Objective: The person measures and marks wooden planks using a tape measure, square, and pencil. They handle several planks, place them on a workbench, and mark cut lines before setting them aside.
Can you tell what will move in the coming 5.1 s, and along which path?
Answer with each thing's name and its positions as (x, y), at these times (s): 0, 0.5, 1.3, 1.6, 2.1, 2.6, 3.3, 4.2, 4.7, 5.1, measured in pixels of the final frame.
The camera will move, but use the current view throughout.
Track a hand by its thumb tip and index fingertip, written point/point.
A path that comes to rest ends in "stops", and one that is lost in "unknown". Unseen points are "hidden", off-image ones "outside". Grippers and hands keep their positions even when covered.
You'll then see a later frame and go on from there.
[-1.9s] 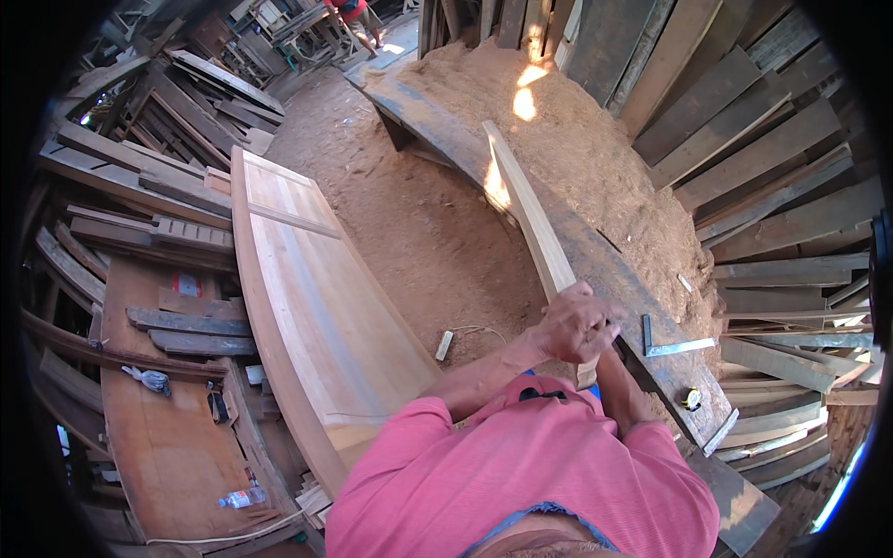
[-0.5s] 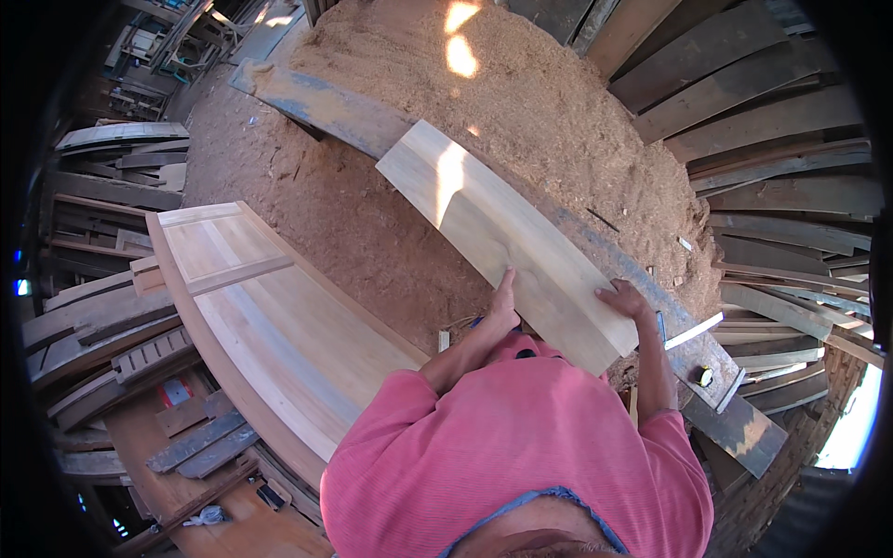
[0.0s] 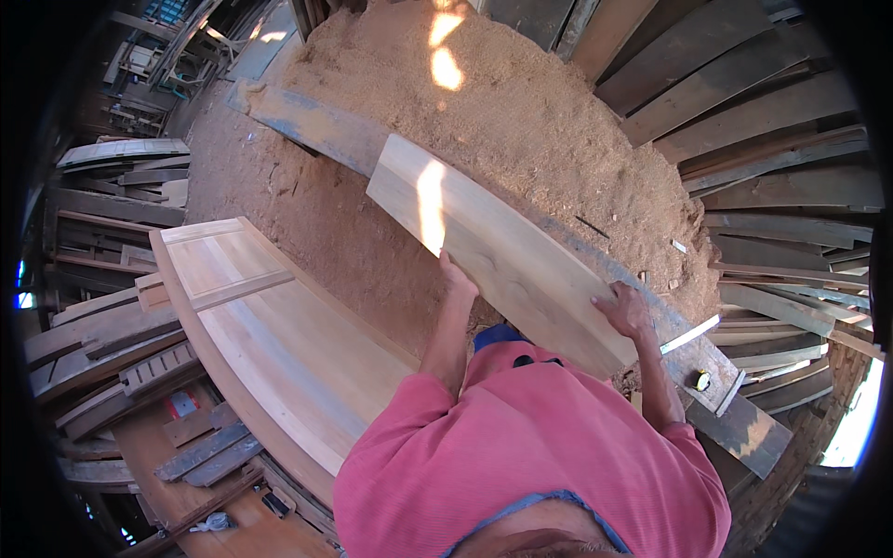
pale wooden plank: (500, 254) (497, 237) (505, 236) (501, 236) (487, 253) (487, 249) (492, 245) (487, 230) (491, 214) (469, 237)
black pencil: (592, 226) (592, 226) (592, 226) (592, 226) (592, 226) (592, 226) (585, 232) (595, 206) (562, 214) (552, 265)
left hand: (442, 245)/(460, 237) (450, 230)/(476, 214) (497, 198)/(462, 199) (487, 198)/(459, 193) (458, 221)/(455, 215) (456, 213)/(455, 208) (481, 219)/(467, 216) (497, 217)/(471, 216) (445, 178)/(448, 182) (393, 191)/(396, 190)
right hand: (595, 304)/(611, 295) (611, 339)/(618, 305) (644, 261)/(636, 256) (674, 318)/(674, 321) (656, 357)/(655, 363) (660, 355)/(662, 360) (590, 262)/(586, 251) (597, 221)/(597, 222) (559, 223)/(565, 232) (551, 279)/(548, 285)

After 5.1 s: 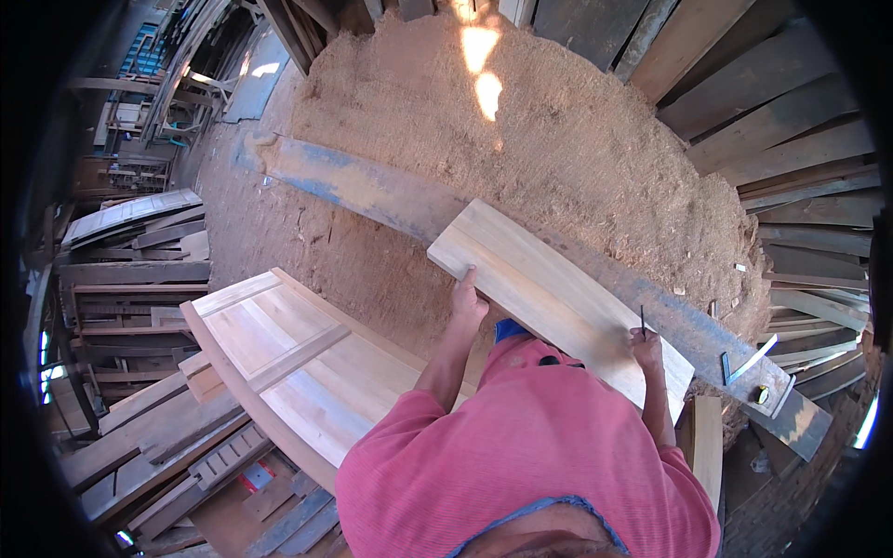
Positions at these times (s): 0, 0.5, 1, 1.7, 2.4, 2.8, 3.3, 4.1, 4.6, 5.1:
pale wooden plank: (561, 301) (563, 307) (569, 309) (581, 279) (587, 269) (618, 261) (645, 296) (642, 302) (624, 294) (627, 312)
black pencil: (643, 322) (700, 387) (698, 381) (712, 349) (697, 351) (713, 329) (710, 324) (674, 350) stops
left hand: (474, 263)/(472, 257) (460, 263)/(468, 268) (457, 258)/(467, 260) (526, 207)/(499, 199) (576, 268)/(578, 257) (646, 352)/(627, 340) (644, 353)/(644, 339) (618, 344)/(634, 304) (597, 325)/(618, 296) (597, 333)/(619, 312)
right hand: (639, 330)/(635, 334) (685, 385)/(687, 387) (685, 382)/(680, 386) (706, 354)/(707, 358) (672, 372)/(681, 352) (698, 340)/(695, 328) (696, 334)/(686, 327) (651, 390)/(677, 312) (642, 391)/(661, 316) (644, 394)/(662, 326)

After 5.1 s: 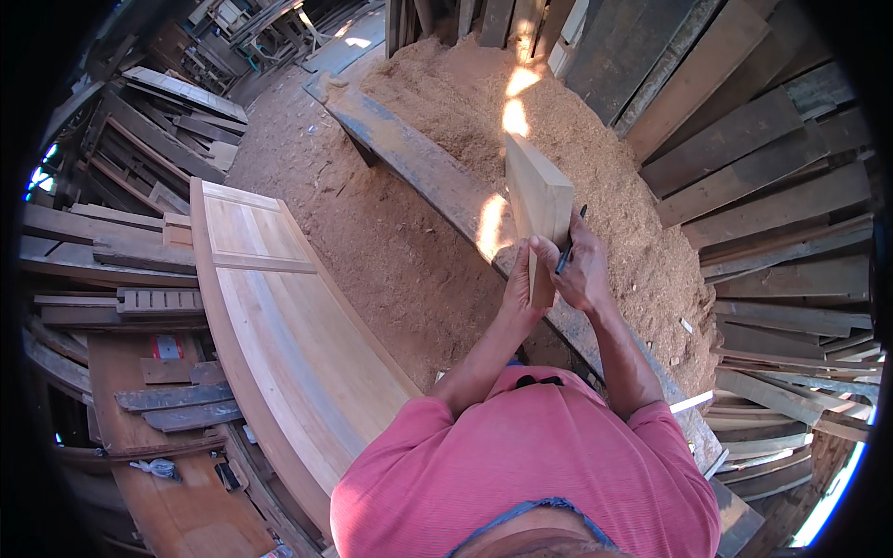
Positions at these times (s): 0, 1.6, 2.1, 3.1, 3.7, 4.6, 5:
pale wooden plank: (537, 202) (544, 255) (540, 234) (518, 214) (551, 264) (537, 222) (517, 232)
black pencil: (571, 240) (629, 349) (589, 278) (522, 190) (515, 193) (515, 247) hidden
left hand: (516, 242)/(540, 236) (600, 310)/(580, 304) (523, 318)/(520, 323) (447, 248)/(442, 246) (476, 184)/(476, 168) (462, 172)/(483, 164) (446, 188)/(501, 166)
right hand: (534, 241)/(557, 197) (620, 364)/(627, 345) (578, 287)/(591, 278) (505, 197)/(520, 189) (496, 199)/(511, 195) (517, 226)/(546, 252) (487, 251)/(510, 231)

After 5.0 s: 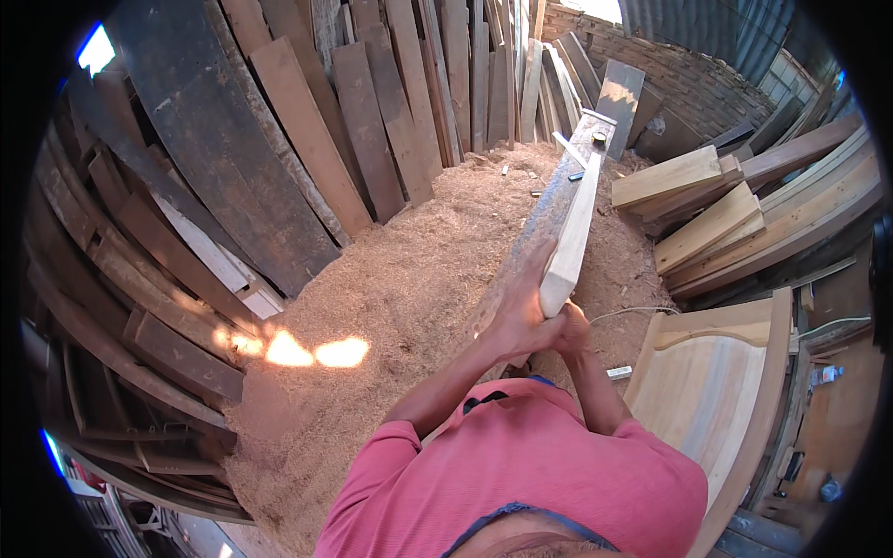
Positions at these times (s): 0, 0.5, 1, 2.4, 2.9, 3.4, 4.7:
pale wooden plank: (572, 237) (601, 212) (596, 206) (523, 287) (529, 299) stops
black pencil: hidden hidden hidden hidden (528, 344) (556, 289) hidden
left hand: (561, 305)/(545, 237) (606, 271)/(569, 181) (605, 264)/(564, 176) (464, 379)/(479, 359) (467, 406)/(471, 382) (497, 386)/(465, 368) (506, 385)/(462, 372)
right hand: (568, 288)/(537, 279) (585, 281)/(566, 259) (590, 269)/(568, 253) (533, 308)/(528, 307) (521, 343)/(524, 345) (551, 287)/(549, 287) (600, 273)/(604, 277)

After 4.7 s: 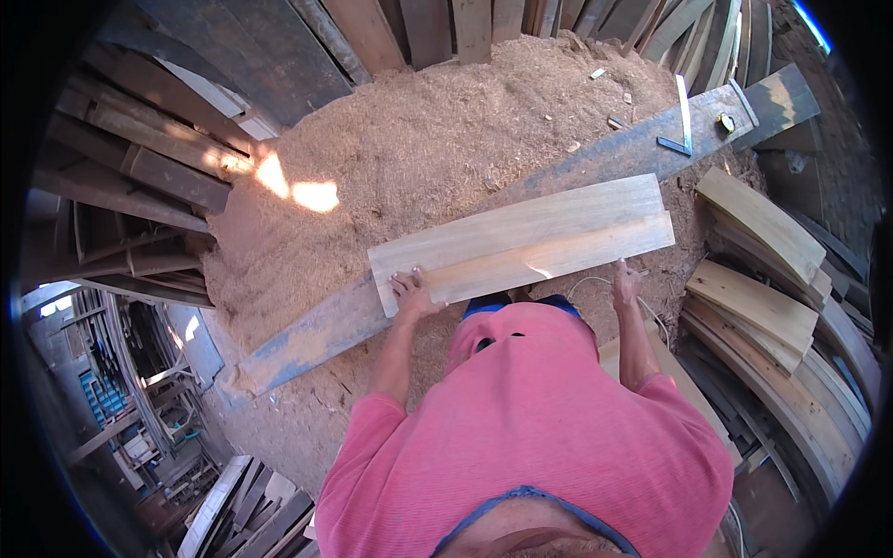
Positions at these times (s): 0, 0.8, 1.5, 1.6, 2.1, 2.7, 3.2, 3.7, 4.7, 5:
pale wooden plank: (523, 240) (523, 225) (526, 212) (528, 211) (558, 203) (564, 197) (553, 206) (532, 214) (518, 220) (509, 217)
black pencil: hidden hidden hidden hidden (706, 174) (732, 127) hidden hidden (446, 204) (417, 222)
yellow and black tape measure: (724, 124) (724, 124) (724, 124) (724, 124) (724, 124) (718, 126) (716, 111) (578, 144) (446, 235) (433, 239)
left hand: (445, 306)/(414, 268) (430, 280)/(437, 241) (471, 248)/(468, 208) (486, 243)/(482, 199) (575, 207)/(576, 162) (598, 211)/(585, 167) (597, 179)/(583, 151) (524, 206)/(526, 194) (365, 277)/(366, 277) (366, 276)/(367, 274)
right hand: (618, 258)/(621, 263) (594, 224)/(595, 234) (594, 171)/(594, 188) (597, 177)/(596, 192) (693, 172)/(700, 181) (707, 135)/(721, 126) (718, 121)/(708, 117) (576, 160)/(563, 139) (456, 246)/(447, 218) (445, 244)/(431, 228)

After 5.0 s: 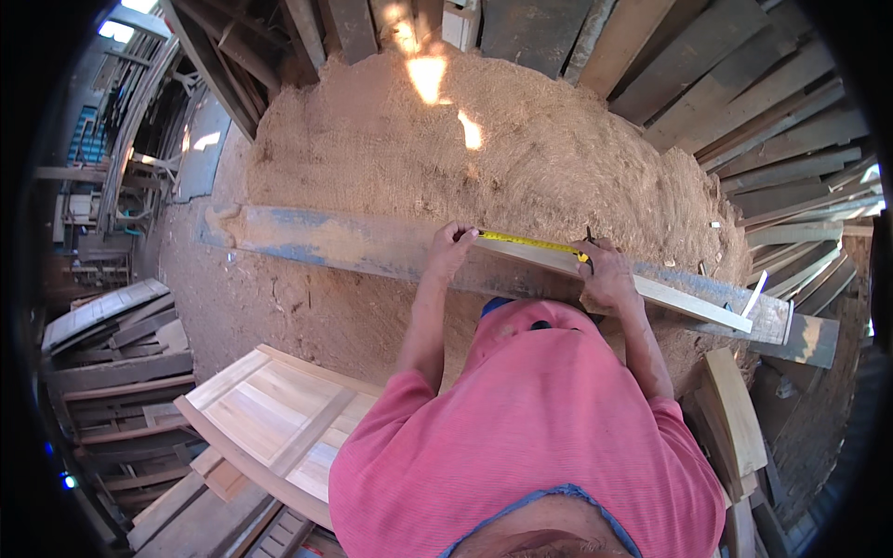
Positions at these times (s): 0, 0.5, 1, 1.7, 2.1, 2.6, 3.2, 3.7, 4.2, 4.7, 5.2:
black pencil: (589, 234) (536, 209) (536, 209) (548, 227) (551, 229) (541, 191) (535, 239) hidden hidden hidden (749, 300)
yellow and black tape measure: (586, 255) (578, 250) (471, 240) (489, 315) (497, 303) (512, 297) (544, 265) (560, 270) (608, 259) (619, 268) (755, 319)
left hand: (476, 231)/(474, 229) (479, 244)/(485, 239) (467, 230)/(481, 211) (482, 328)/(485, 319) (495, 318)/(496, 305) (505, 300)/(507, 282) (526, 253)/(523, 243) (522, 250)/(517, 248) (462, 228)/(459, 229) (469, 224)/(468, 220) (446, 220)/(445, 214)
right hand: (582, 265)/(578, 243) (582, 256)/(585, 237) (493, 232)/(495, 204) (567, 242)/(564, 236) (569, 246)/(563, 240) (553, 199)/(550, 197) (524, 280)/(545, 238) (543, 285)/(560, 252) (598, 274)/(621, 244) (607, 282)/(628, 261) (736, 324)/(750, 311)

